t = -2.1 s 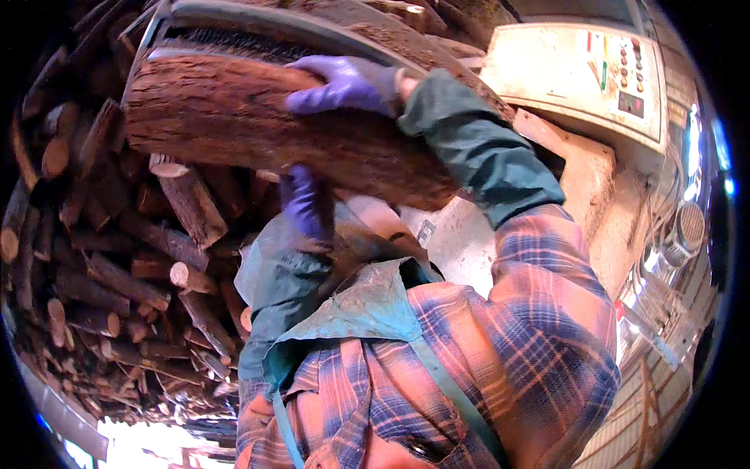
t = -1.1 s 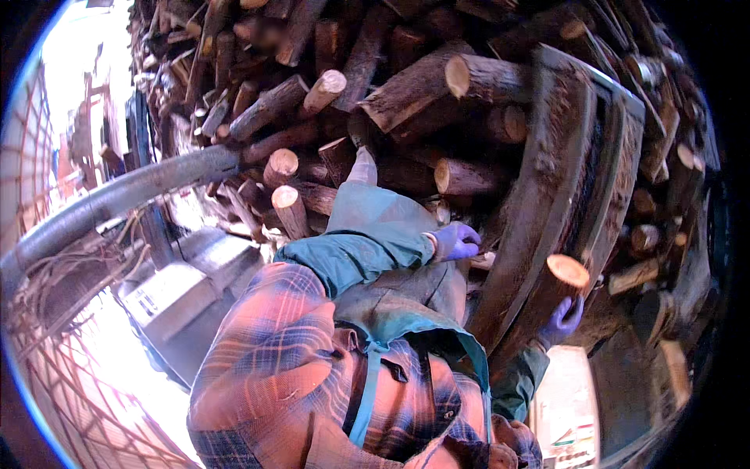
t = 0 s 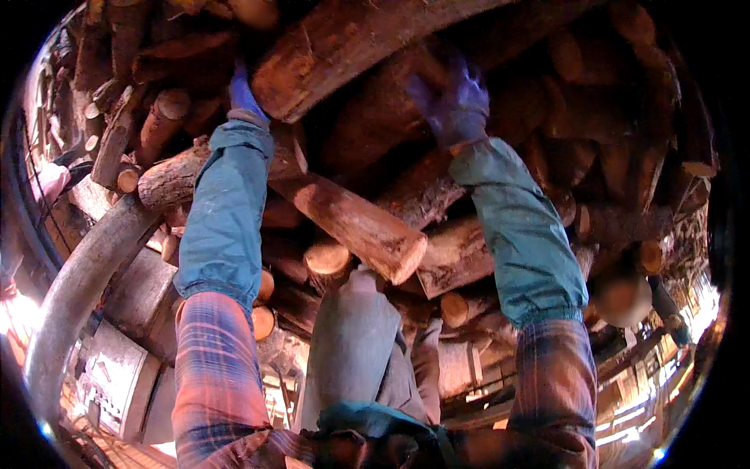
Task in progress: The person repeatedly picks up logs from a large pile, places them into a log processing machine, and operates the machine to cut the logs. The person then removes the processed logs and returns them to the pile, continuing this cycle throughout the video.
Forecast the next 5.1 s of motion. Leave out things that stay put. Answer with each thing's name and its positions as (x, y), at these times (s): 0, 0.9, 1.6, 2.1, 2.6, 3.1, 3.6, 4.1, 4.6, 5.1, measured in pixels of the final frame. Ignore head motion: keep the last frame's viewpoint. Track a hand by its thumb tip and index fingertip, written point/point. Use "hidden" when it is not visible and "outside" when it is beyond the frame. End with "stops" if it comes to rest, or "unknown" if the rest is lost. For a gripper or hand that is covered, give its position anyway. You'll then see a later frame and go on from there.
brown log with peeling bark: (369, 41) (565, 380) (488, 434) outside (496, 441) (495, 434) (482, 445) (470, 454) (460, 463) (460, 463)
slender orange-brown log: (349, 220) (349, 220) (349, 220) (349, 220) (349, 220) (349, 220) (349, 220) (312, 263) (410, 421) (536, 458)
left hand: (242, 60)/(270, 56) (489, 272)/(463, 228) (430, 431)/(425, 402) (455, 462)/(466, 455) (447, 451)/(450, 441) (456, 436)/(459, 424) (374, 355)/(368, 330) (290, 271)/(308, 261) (395, 452)/(387, 425) (461, 455)/(471, 438)
right hand: (411, 86)/(447, 54) (529, 236)/(494, 223) (478, 381)/(462, 367) outside/(535, 449) (481, 434)/(488, 434) (497, 425)/(504, 420) (438, 284)/(440, 256) (321, 301)/(325, 296) (423, 388)/(390, 374) (529, 462)/(541, 437)

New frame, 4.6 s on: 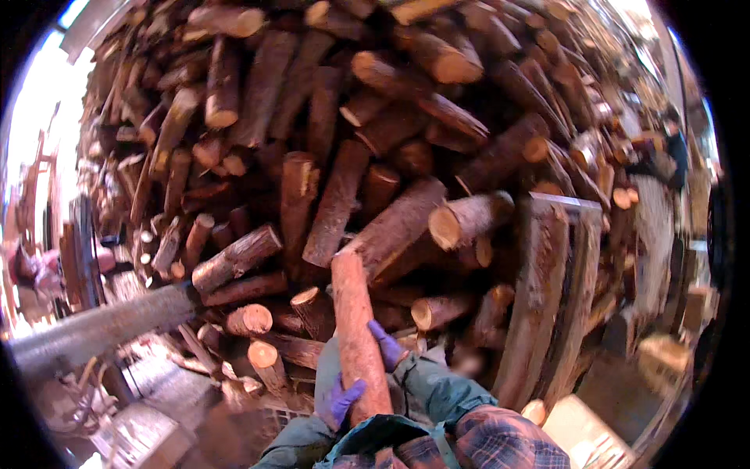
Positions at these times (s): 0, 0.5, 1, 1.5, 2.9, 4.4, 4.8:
slender orange-brown log: (359, 338) (567, 349) (544, 378) (539, 344) (539, 414) (519, 446) (519, 446)
dark rough-barked log: hidden hidden hidden hidden hidden (398, 399) (445, 405)
left hand: (364, 382)/(358, 369) (485, 412)/(487, 392) (502, 387)/(505, 376) (504, 324)/(518, 316) (465, 344)/(465, 336) (395, 434)/(379, 411) (426, 465)/(412, 439)
right hand: (371, 324)/(350, 331) (568, 364)/(559, 335) (529, 388)/(550, 382) (532, 396)/(556, 397) (527, 426)/(544, 428) (408, 404)/(393, 401) (457, 420)/(441, 412)

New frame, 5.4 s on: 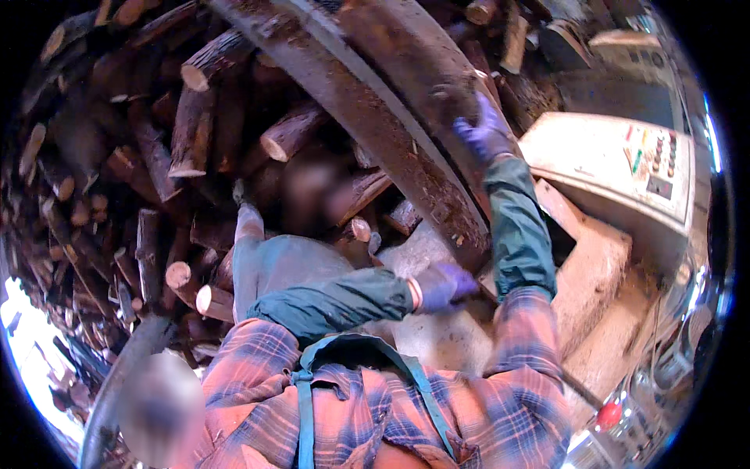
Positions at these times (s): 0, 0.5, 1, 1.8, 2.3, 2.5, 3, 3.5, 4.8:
dark rough-barked log: (424, 76) (445, 87) (477, 122) (501, 137) hidden hidden hidden hidden hidden
reddish log with stringy bark: hidden hidden hidden (230, 263) (230, 263) (233, 269) (219, 265) (203, 238) (437, 93)
left hand: (460, 297)/(471, 283) (325, 248)/(326, 235) (254, 236)/(257, 227) (234, 243)/(239, 242) (247, 267)/(254, 281) (246, 276)/(260, 282) (222, 286)/(233, 274) (216, 259)/(232, 261) (407, 209)/(407, 192)
right hand: (459, 117)/(474, 90) (452, 115)/(486, 89) (479, 153)/(513, 125) (495, 165)/(499, 167) (231, 174)/(238, 179) (245, 237)/(249, 226) (234, 270)/(249, 254) (218, 225)/(231, 247) (463, 159)/(494, 133)

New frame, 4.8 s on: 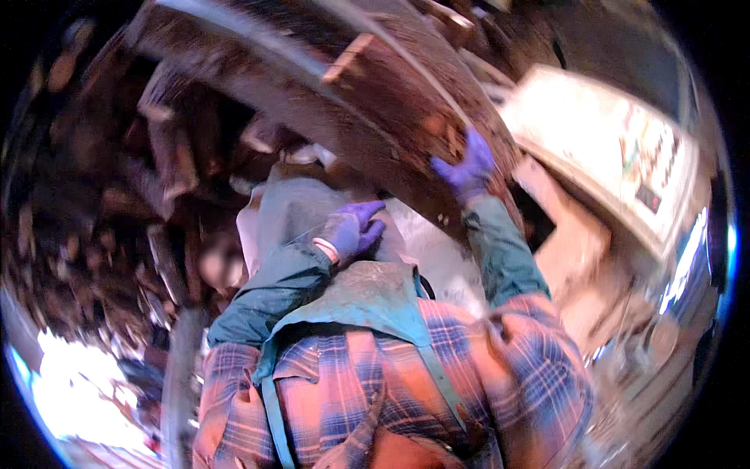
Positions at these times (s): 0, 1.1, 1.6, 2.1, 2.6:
reddish log with stringy bark: (404, 111) (451, 133) (465, 142) (454, 170) (281, 199)
dark brown log with pale cut end: (214, 231) (214, 231) (214, 231) (214, 231) (236, 225)
left hand: (383, 225)/(383, 203) (287, 253)/(283, 242) (264, 235)/(263, 225) (222, 234)/(221, 229) (202, 221)/(198, 227)
right hand: (436, 162)/(471, 129) (455, 138)/(489, 109) (471, 161)/(479, 149) (444, 208)/(452, 211) (227, 190)/(234, 190)

